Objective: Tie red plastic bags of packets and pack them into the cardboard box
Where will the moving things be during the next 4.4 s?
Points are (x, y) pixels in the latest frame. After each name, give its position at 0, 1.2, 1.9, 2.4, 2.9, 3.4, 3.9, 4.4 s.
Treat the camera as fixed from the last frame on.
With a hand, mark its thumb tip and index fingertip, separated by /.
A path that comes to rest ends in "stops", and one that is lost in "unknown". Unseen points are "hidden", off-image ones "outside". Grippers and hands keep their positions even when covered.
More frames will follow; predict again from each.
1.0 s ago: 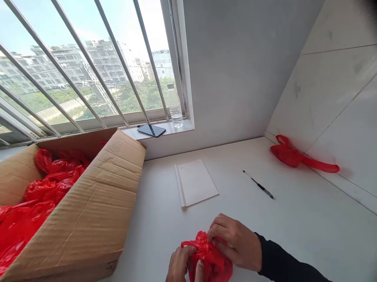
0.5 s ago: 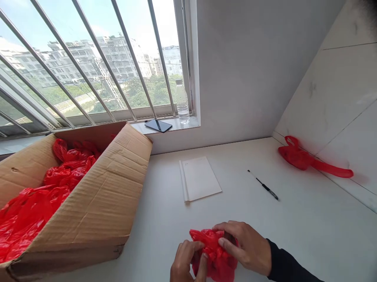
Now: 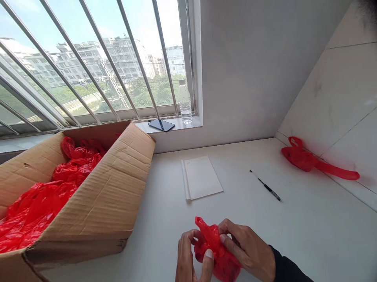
red plastic bag of packets: (217, 251) (215, 260) (214, 249) (215, 253) (212, 252) (209, 251) (209, 243) (214, 244)
left hand: (209, 246)/(205, 236) (211, 252)/(215, 244) (206, 248)/(210, 237) (208, 259)/(209, 243) (206, 256)/(209, 249) (184, 250)/(190, 236) (186, 243)/(189, 238) (191, 244)/(194, 242)
right hand: (222, 236)/(221, 244) (217, 251)/(210, 232) (224, 258)/(215, 252) (225, 240)/(228, 244) (223, 252)/(214, 221) (230, 232)/(221, 225) (233, 224)/(231, 227) (236, 220)/(237, 220)

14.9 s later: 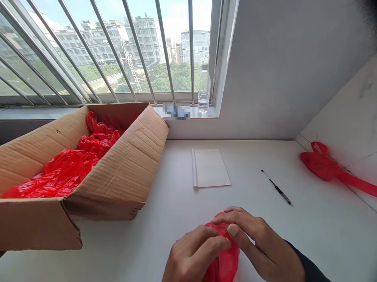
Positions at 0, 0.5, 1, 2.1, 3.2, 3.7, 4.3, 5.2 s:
red plastic bag of packets: (224, 252) (220, 258) (225, 251) (216, 241) (213, 238) (213, 238) (219, 232) (218, 231)
right hand: (228, 231)/(211, 227) (220, 243)/(207, 237) (228, 216)/(228, 229) (257, 211)/(251, 215) (223, 247)/(218, 222) (222, 244)/(217, 219) (245, 224)/(230, 211) (233, 233)/(224, 211)

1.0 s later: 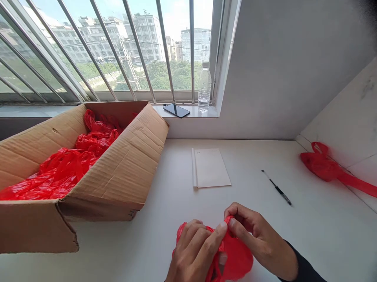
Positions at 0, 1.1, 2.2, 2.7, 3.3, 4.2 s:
red plastic bag of packets: (227, 254) (217, 243) (213, 239) (214, 239) (220, 233) (219, 232)
left hand: (216, 249)/(226, 227) (201, 263)/(198, 227) (215, 245)/(217, 220) (213, 240)/(216, 218) (209, 247)/(208, 213) (205, 234)/(208, 210)
right hand: (230, 218)/(230, 231) (259, 212)/(253, 216) (224, 249)/(218, 223) (223, 246)/(217, 220) (246, 226)/(230, 211) (233, 234)/(225, 212)

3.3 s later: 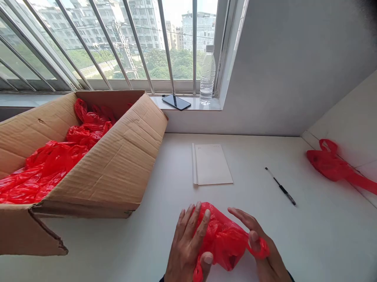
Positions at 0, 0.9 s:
left hand: (209, 253)/(208, 215) (204, 237)/(208, 211)
right hand: (249, 230)/(232, 213) (235, 236)/(226, 213)

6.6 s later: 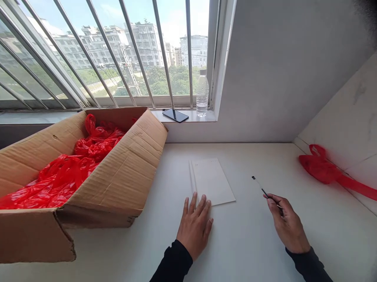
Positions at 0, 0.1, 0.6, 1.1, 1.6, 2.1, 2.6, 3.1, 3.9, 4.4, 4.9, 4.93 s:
white notebook: (211, 183) (213, 190) (214, 220) (216, 224) stops
black and clear pen: (267, 196) (262, 198) (235, 241) (240, 208) (215, 197) (217, 198) (217, 197) (217, 197) (219, 197) (219, 197) (222, 195) (222, 195)
black pen cap: hidden hidden (217, 257) (199, 251) (205, 232) (205, 227) stops
left hand: (208, 218)/(212, 202) (210, 232)/(214, 212) (219, 272)/(221, 252) (198, 255)/(202, 257) (204, 232)/(204, 237) (202, 225)/(203, 231) (202, 225)/(203, 232) (202, 221)/(203, 229) (202, 222)/(203, 229) (202, 224)/(203, 230) stops
right hand: (269, 200)/(265, 195) (264, 203)/(261, 198) (224, 245)/(223, 254) (226, 203)/(225, 203) (202, 197)/(201, 197) (203, 199)/(201, 197) (203, 197)/(200, 197) (203, 198)/(199, 198) (205, 199)/(201, 198) (204, 199)/(201, 199) (207, 198)/(203, 196) (208, 198)/(204, 195)

